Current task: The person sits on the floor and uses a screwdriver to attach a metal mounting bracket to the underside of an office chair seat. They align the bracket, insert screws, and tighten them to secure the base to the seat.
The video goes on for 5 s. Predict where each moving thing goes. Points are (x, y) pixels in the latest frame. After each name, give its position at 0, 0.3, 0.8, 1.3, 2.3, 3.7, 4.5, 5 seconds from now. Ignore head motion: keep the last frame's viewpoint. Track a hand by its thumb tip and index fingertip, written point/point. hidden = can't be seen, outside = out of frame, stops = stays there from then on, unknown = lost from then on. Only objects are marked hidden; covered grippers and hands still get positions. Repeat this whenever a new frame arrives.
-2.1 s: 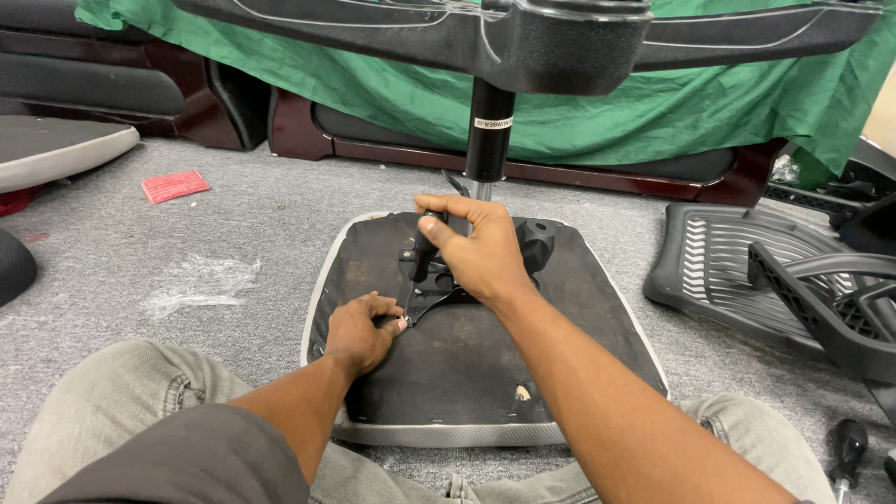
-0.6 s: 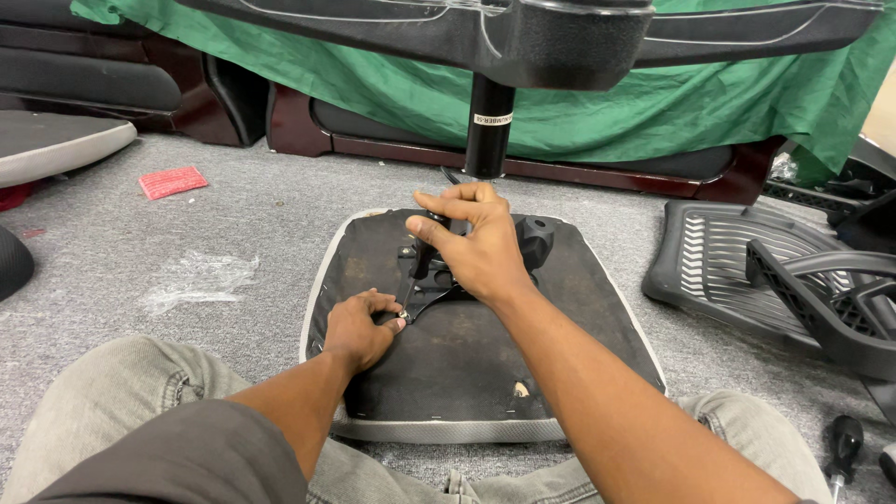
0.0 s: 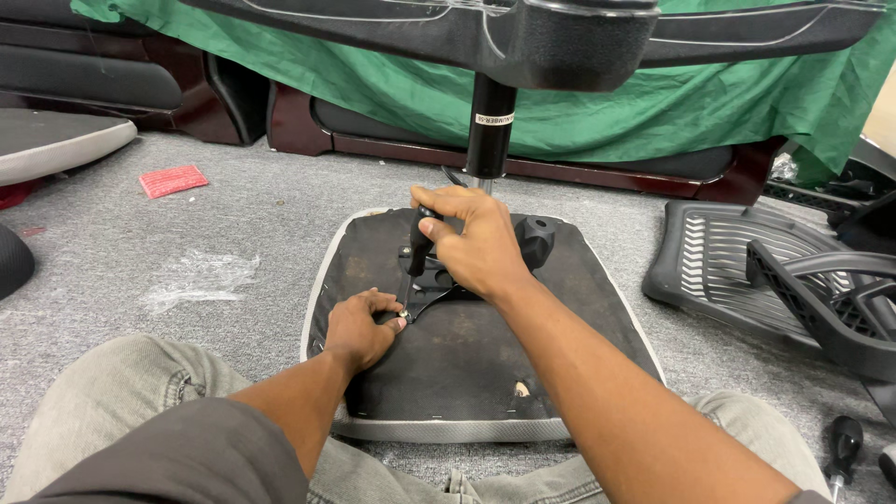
right hand: (418, 222)/(408, 188) (419, 225)/(412, 186) (425, 223)/(427, 185) (429, 218)/(427, 183) (420, 218)/(409, 184) (416, 220)/(420, 207) (413, 221)/(422, 184) (430, 214)/(427, 183)

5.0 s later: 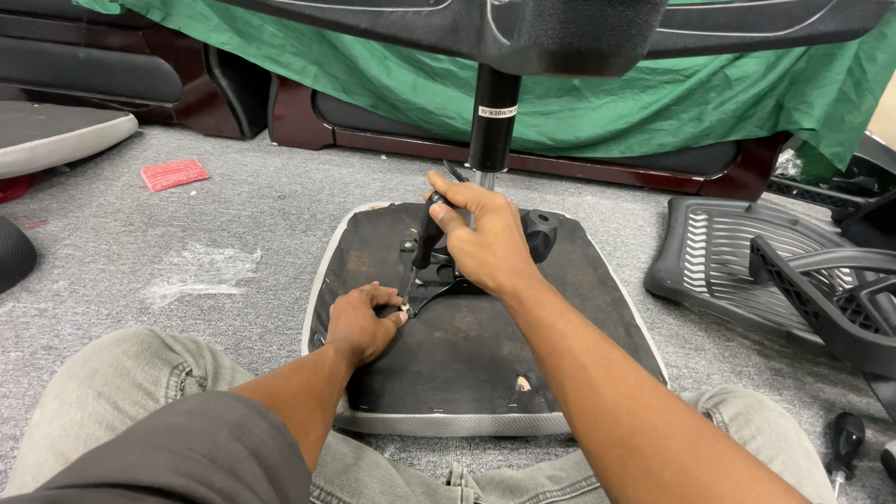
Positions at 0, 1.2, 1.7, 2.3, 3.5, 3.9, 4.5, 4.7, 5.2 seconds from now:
black-handled screwdriver: (421, 256) (421, 256) (420, 255) (421, 255) (469, 241) (519, 281) (513, 310) stops
left hand: (403, 318)/(399, 305) (404, 318)/(401, 305) (403, 318)/(399, 305) (403, 317)/(401, 305) (405, 313)/(410, 302) (406, 313)/(410, 303) (410, 312)/(410, 302) (412, 312)/(408, 304) (409, 300)/(407, 301)
right hand: (433, 208)/(430, 176) (418, 216)/(417, 187) (426, 213)/(417, 176) (417, 215)/(422, 176) (494, 225)/(510, 212) (577, 267)/(585, 262) (569, 318)/(574, 321) (565, 314)/(570, 316) (541, 334)/(542, 308)

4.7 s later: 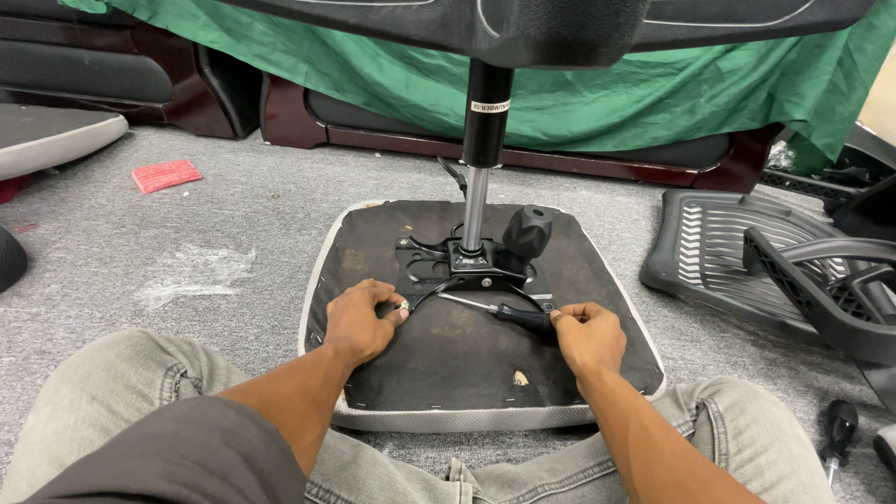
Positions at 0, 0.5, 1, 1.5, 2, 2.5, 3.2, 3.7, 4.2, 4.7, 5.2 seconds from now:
black-handled screwdriver: (501, 311) (499, 312) (497, 311) (550, 313) stops
small silver screw: (403, 304) (401, 302) (401, 305) (421, 296) (464, 307) (477, 304) (603, 281) (724, 307) (758, 384) hidden hidden
left hand: (404, 315)/(400, 306) (400, 303)/(399, 304) (400, 311)/(397, 310) (411, 297)/(415, 292) (454, 305)/(459, 301) (471, 301)/(474, 293) (560, 305)/(556, 294) (589, 326)/(589, 310) (589, 330)/(590, 321) (572, 329)/(587, 316) (557, 327)/(559, 300)
right hand: (557, 314)/(562, 316) (534, 334)/(534, 309) (506, 335)/(505, 311) (464, 326)/(470, 303) (466, 317)/(468, 306) (479, 312)/(481, 311) (608, 289)/(609, 289) (731, 319)/(733, 317) (763, 392)/(762, 390) (754, 412)/(762, 412) (763, 350)/(763, 343)

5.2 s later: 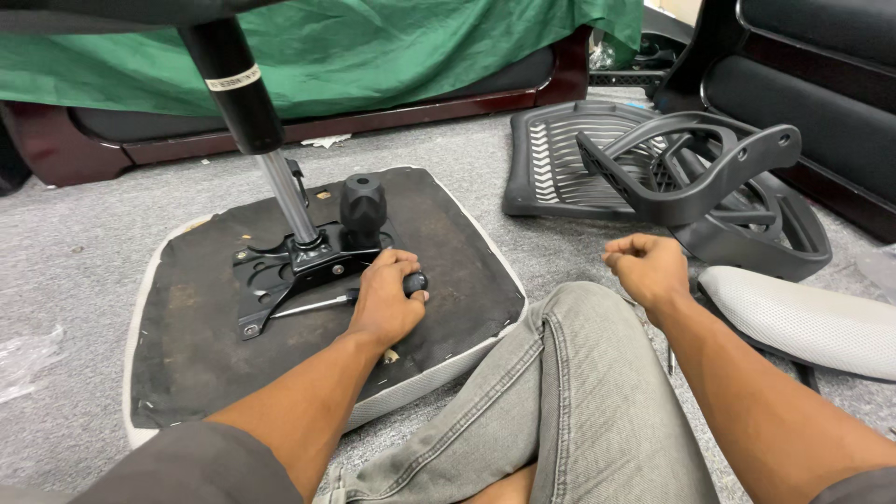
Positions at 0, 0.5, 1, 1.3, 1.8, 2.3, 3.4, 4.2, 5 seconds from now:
black-handled screwdriver: (350, 297) (350, 297) (313, 322) (316, 333) (362, 322) (424, 308) (418, 290) (342, 335) (351, 332)
office chair seat with base: (322, 294) (322, 294) (322, 294) (322, 294) (329, 317) stops
left hand: (422, 295)/(418, 267) (345, 294)/(339, 272) (237, 318)/(233, 299) (208, 331)/(201, 313) (198, 337)/(153, 327) (200, 334)/(147, 324) (231, 341)/(120, 339) (234, 355)/(116, 345) (236, 346)/(101, 340)
right hand: (607, 258)/(607, 251) (502, 244)/(501, 230) (406, 308)/(410, 275) (393, 333)/(393, 292) (417, 325)/(441, 302) (466, 309)/(488, 304) (448, 296)/(494, 276) (397, 337)/(422, 311) (403, 332)/(432, 314)

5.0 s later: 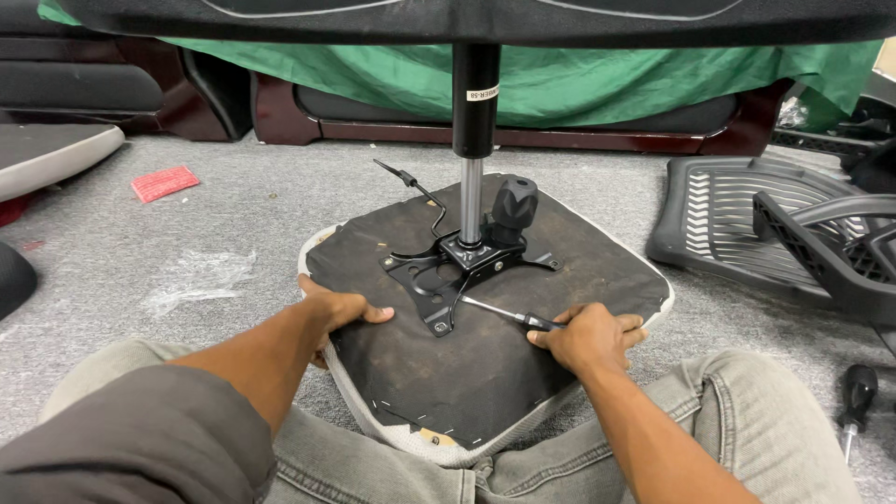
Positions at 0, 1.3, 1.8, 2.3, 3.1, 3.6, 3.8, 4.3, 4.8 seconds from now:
black-handled screwdriver: (525, 319) (544, 299) (542, 280) (489, 236) (445, 228) (410, 220) (404, 221) (393, 223) (384, 221)
office chair seat with base: (479, 301) (468, 297) (473, 298) (458, 306) stops
left hand: (391, 311)/(294, 280) (404, 328)/(302, 318) (402, 321)/(336, 283) (396, 308)/(377, 276) stops
right hand: (531, 337)/(560, 328) (554, 316)/(570, 299) (562, 288)/(567, 272) (477, 215)/(500, 189) (434, 197)/(459, 181) (412, 196)/(429, 161) (401, 200)/(417, 164) (385, 202)/(411, 172) (364, 197)/(388, 166)

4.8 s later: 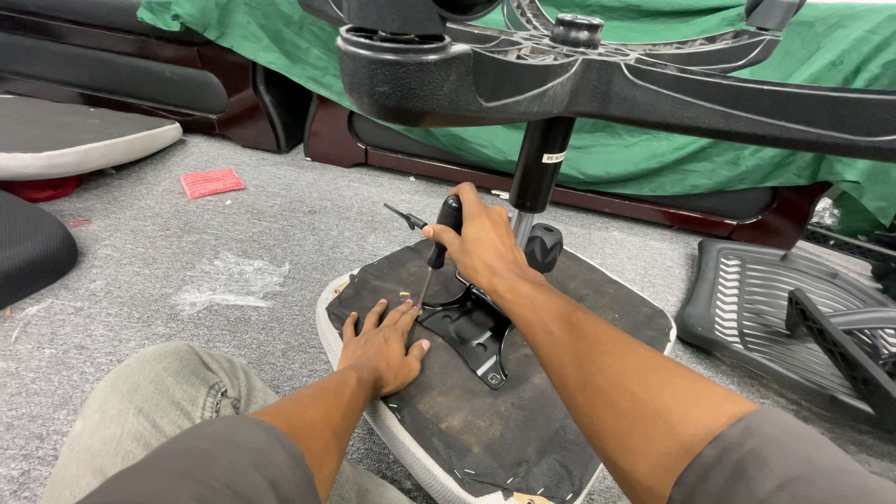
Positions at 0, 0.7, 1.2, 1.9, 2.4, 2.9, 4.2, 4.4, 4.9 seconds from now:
right hand: (424, 231)/(450, 203) (421, 223)/(447, 195) (427, 207)/(443, 192) (431, 212)/(435, 175) (433, 208)/(429, 178) (428, 216)/(424, 186) (425, 215)/(427, 187) (432, 208)/(427, 173) (424, 212)/(431, 181)

